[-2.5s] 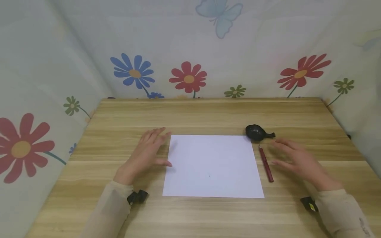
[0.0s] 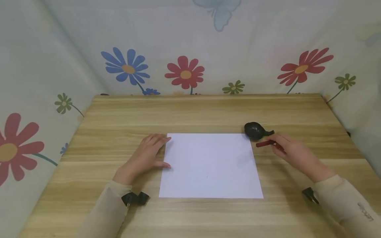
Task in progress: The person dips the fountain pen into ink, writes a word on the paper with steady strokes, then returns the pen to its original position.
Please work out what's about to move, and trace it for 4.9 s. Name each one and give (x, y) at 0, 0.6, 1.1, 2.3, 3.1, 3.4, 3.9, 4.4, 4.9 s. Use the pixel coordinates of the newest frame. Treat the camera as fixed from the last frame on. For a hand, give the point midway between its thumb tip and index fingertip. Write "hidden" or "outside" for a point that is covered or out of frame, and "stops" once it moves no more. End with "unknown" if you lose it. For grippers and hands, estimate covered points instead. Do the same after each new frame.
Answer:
dark red fountain pen: (269, 142) (276, 125) (276, 126) (273, 134) stops
right hand: (264, 145) (263, 127) (262, 125) (258, 132) stops

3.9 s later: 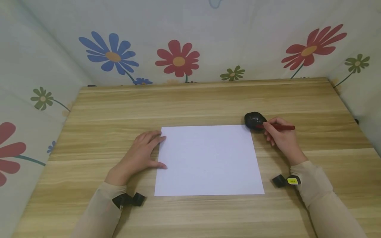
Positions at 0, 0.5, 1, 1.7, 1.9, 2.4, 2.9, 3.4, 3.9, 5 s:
right hand: (260, 125) (259, 125) (259, 125) (260, 125) (259, 125) (258, 125) (257, 126) (258, 126) (262, 122) (251, 116)

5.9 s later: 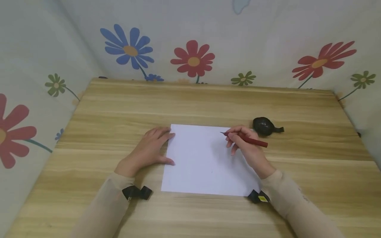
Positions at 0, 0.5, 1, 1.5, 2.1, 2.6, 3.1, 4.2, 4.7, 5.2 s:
dark red fountain pen: (245, 139) (242, 139) (242, 139) (243, 140) (236, 141) stops
right hand: (224, 132) (220, 134) (221, 135) (221, 136) (215, 138) stops

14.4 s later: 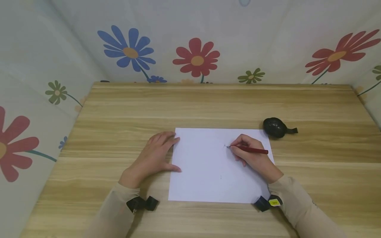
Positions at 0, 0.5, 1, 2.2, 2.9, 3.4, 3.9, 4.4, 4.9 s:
dark red fountain pen: (248, 149) (248, 149) (249, 149) (249, 147) (258, 148) (269, 146) (278, 143) (291, 141) (295, 138)
right hand: (226, 146) (227, 147) (228, 147) (228, 146) (240, 144) (254, 139) (266, 135) (280, 134) (286, 130)

